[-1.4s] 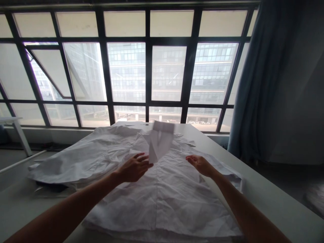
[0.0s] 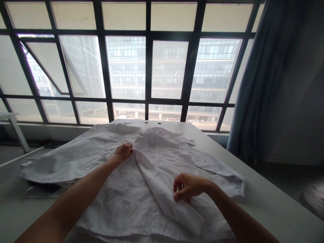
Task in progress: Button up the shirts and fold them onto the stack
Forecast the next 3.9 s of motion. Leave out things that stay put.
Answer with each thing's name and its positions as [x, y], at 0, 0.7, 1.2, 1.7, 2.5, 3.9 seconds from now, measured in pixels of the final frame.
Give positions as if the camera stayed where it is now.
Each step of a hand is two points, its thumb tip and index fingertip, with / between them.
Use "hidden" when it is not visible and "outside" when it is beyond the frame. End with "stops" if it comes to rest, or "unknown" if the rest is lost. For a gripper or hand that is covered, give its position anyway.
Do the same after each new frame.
left hand: [131, 150]/[132, 149] [129, 149]/[131, 147] [126, 151]/[128, 148] [124, 156]/[125, 156] [139, 143]/[139, 145] [134, 139]/[133, 139]
right hand: [174, 201]/[176, 196] [184, 170]/[179, 168] [173, 180]/[176, 180] [182, 203]/[179, 184] [175, 190]/[180, 190] [171, 174]/[170, 171]

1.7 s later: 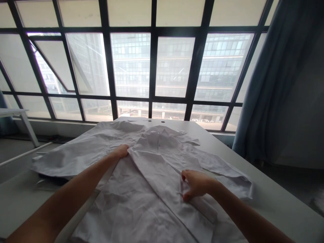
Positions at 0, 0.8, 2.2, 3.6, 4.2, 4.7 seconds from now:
white button-up shirt: [159, 186] [158, 181] [155, 180] [155, 192] [151, 191] [152, 192]
left hand: [128, 153]/[129, 154] [143, 141]/[143, 142] [138, 137]/[137, 137] [140, 157]/[140, 150] [141, 165]/[142, 165] [145, 186]/[144, 184]
right hand: [186, 202]/[183, 183] [180, 189]/[184, 189] [176, 173]/[175, 170] [227, 158]/[230, 159] [176, 165]/[175, 162] [173, 172]/[171, 167]

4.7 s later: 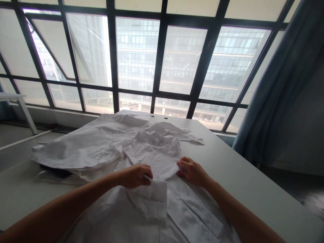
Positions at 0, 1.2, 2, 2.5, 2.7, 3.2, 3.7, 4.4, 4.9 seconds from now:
white button-up shirt: [159, 190] [158, 187] [160, 187] [163, 182] [162, 176] [164, 165] [160, 160] [162, 171] [162, 179]
left hand: [153, 185]/[151, 182] [124, 190]/[128, 199] [141, 190]/[147, 169] unknown
right hand: [179, 171]/[177, 165] [197, 164]/[195, 162] [202, 167]/[192, 161] [187, 151]/[193, 155] [185, 146]/[187, 148] [189, 135]/[189, 134] [184, 129]/[189, 126] [184, 152]/[186, 147] [196, 162]/[198, 158]

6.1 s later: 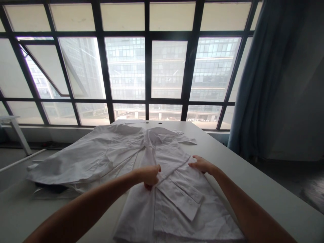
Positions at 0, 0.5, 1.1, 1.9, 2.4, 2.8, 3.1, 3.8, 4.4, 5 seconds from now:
white button-up shirt: [170, 186] [169, 186] [157, 189] [162, 191] [161, 183] [159, 183] [159, 175] [159, 172] stops
left hand: [155, 183]/[160, 174] [155, 177]/[157, 170] [155, 188]/[158, 170] [158, 169]/[162, 168] [157, 156]/[155, 156] [155, 153]/[152, 152] [148, 142]/[147, 145] [147, 137]/[146, 139] [143, 140]/[144, 139] [144, 141]/[142, 141]
right hand: [188, 164]/[191, 157] [190, 170]/[187, 170] [164, 186]/[154, 175] [167, 197]/[167, 191] [162, 183]/[162, 179] [164, 184]/[159, 182] [150, 202]/[147, 186] [150, 202]/[147, 190] stops

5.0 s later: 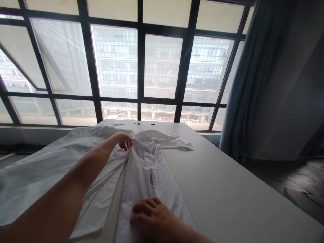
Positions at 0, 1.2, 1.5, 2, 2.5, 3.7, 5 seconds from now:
white button-up shirt: [149, 189] [151, 197] [154, 201] [154, 193] [161, 192] [156, 228] [140, 220]
left hand: [133, 148]/[130, 148] [139, 152]/[140, 148] [154, 176]/[154, 173] [164, 155]/[159, 155] [164, 146]/[162, 146] [130, 228]/[139, 197] unknown
right hand: outside/[130, 225] outside/[129, 220] outside/[130, 226] outside/[132, 228] outside/[129, 217] [179, 176]/[174, 172] [173, 208]/[166, 213]

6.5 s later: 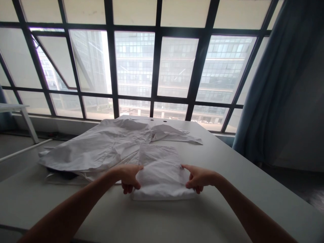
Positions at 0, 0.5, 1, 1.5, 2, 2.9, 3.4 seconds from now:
white button-up shirt: [162, 175] [161, 174] [163, 178] [163, 178] [163, 179] [162, 179] [169, 169]
left hand: [139, 189]/[141, 169] [164, 190]/[166, 173] [148, 152]/[145, 146] [148, 144]/[147, 143] [156, 155]/[157, 149] [158, 172]/[158, 161] [167, 168]/[164, 160]
right hand: [186, 189]/[182, 167] [162, 180]/[163, 166] [173, 158]/[175, 152] [175, 149]/[176, 143] [162, 155]/[163, 149] [160, 163]/[165, 155] [172, 166]/[173, 158]

